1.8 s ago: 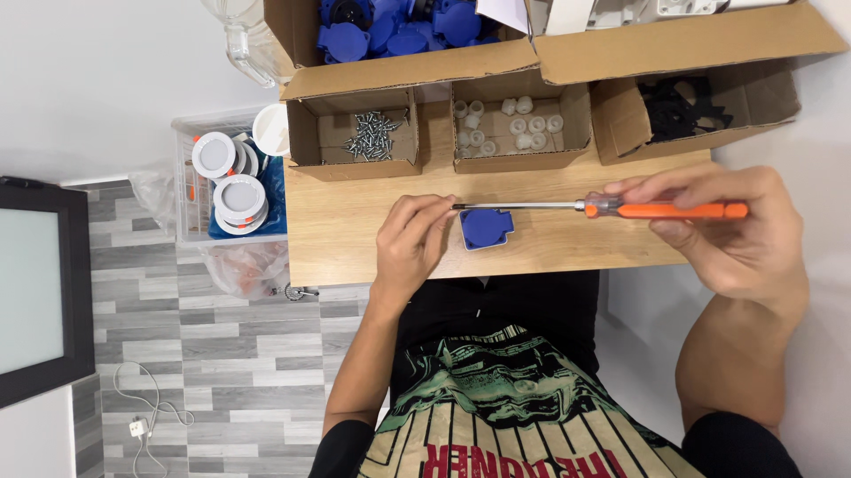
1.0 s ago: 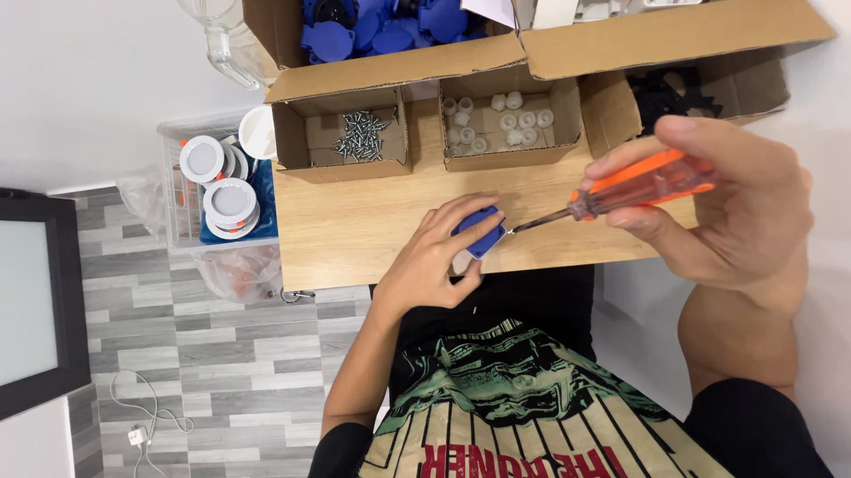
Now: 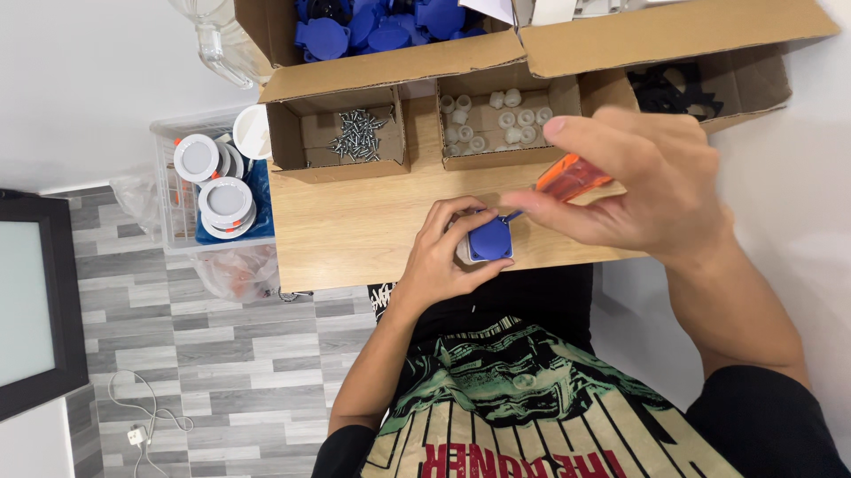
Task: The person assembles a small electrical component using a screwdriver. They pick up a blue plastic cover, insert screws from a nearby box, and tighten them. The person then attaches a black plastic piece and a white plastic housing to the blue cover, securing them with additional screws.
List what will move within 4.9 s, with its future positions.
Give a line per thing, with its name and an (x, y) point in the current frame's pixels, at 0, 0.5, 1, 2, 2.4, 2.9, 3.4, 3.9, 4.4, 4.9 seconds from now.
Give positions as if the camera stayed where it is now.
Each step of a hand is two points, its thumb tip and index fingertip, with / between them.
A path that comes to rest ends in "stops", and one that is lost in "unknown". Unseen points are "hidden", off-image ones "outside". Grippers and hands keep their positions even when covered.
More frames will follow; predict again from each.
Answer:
orange-handled screwdriver: (558, 186) (551, 179) (539, 193) (548, 206) (554, 193) (546, 209) (542, 213) (546, 215) (544, 215) (538, 202)
right hand: (506, 195)/(553, 131) (536, 200)/(548, 127) (527, 218)/(514, 149) (578, 222)/(525, 165) (505, 205)/(540, 140) (585, 218)/(519, 176) (479, 247)/(510, 163) (568, 233)/(513, 186) (492, 260)/(516, 169) (518, 232)/(514, 164)

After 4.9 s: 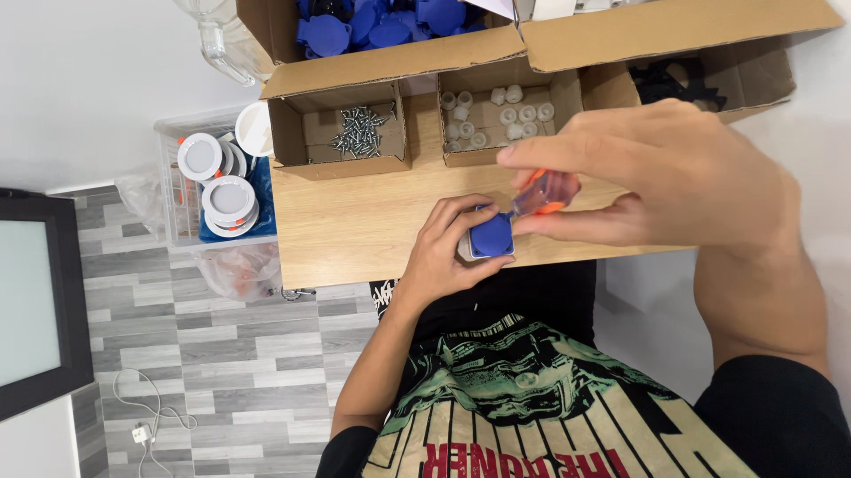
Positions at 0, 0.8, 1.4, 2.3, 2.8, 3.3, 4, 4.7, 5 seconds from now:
orange-handled screwdriver: (537, 198) (539, 197) (539, 199) (416, 105) (409, 101) (522, 125) (568, 194) (579, 211) (633, 233)
small silver screw: hidden hidden hidden hidden (355, 112) (378, 132) (417, 212) (438, 228) (472, 265)
left hand: (513, 260)/(496, 211) (514, 263)/(496, 211) (513, 262)/(491, 212) (510, 258)/(491, 205) (509, 255)/(487, 201) (446, 225)/(436, 192) (425, 217)/(423, 204) (444, 232)/(442, 219) (501, 284)/(491, 250)
right hand: (517, 229)/(513, 160) (561, 194)/(524, 174) (523, 216)/(536, 168) (429, 119)/(438, 96) (417, 113)/(422, 92) (560, 130)/(626, 103) (624, 201)/(685, 174) (625, 227)/(657, 208) (682, 240)/(657, 197)

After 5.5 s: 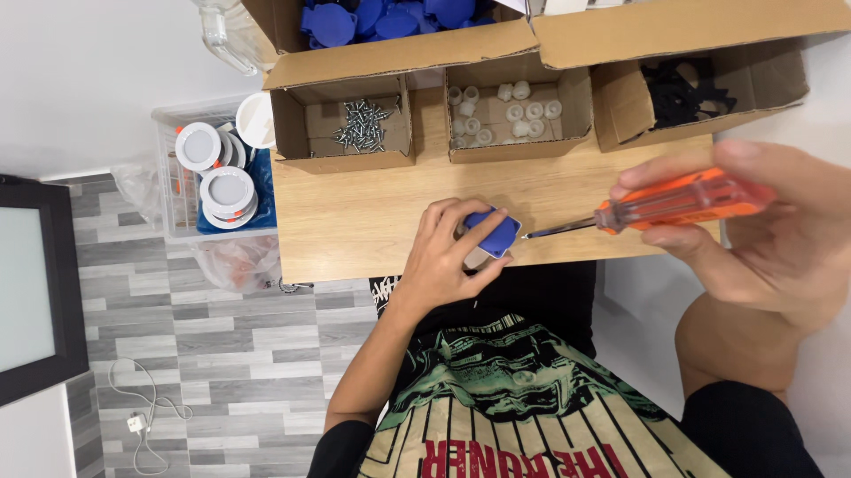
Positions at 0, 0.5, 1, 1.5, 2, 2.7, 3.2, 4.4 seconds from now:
orange-handled screwdriver: (638, 211) (591, 204) (581, 205) (580, 198) (573, 205) (571, 205) (569, 219) (565, 212)
small silver screw: (523, 238) (512, 223) stops
left hand: (508, 254)/(504, 213) (521, 268)/(497, 211) stops
right hand: (662, 233)/(728, 151) (580, 232)/(620, 150) (554, 234)/(583, 149) (560, 213)/(600, 147) (570, 232)/(575, 157) (520, 203)/(568, 163) (616, 219)/(554, 211) (584, 233)/(565, 188)

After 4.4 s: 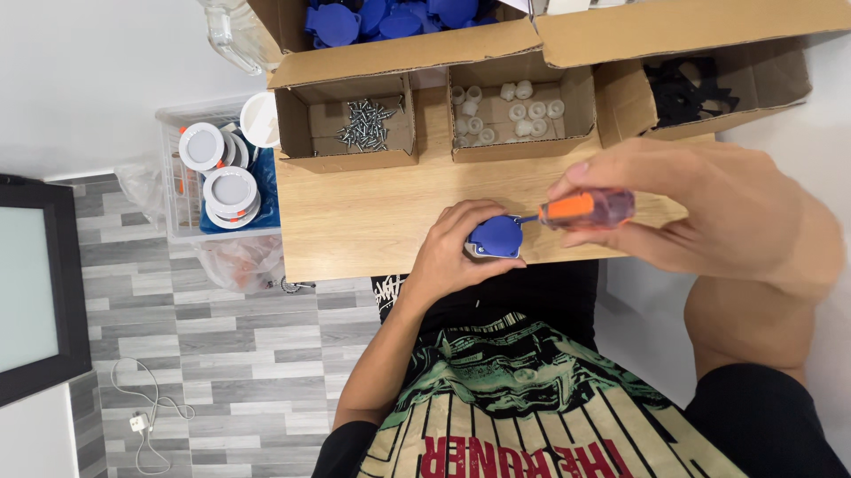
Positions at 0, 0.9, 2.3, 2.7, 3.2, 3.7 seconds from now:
right hand: (588, 231)/(569, 186) (561, 232)/(559, 178) (515, 261)/(557, 187) (597, 232)/(555, 202) (515, 255)/(559, 198) (584, 238)/(553, 202)

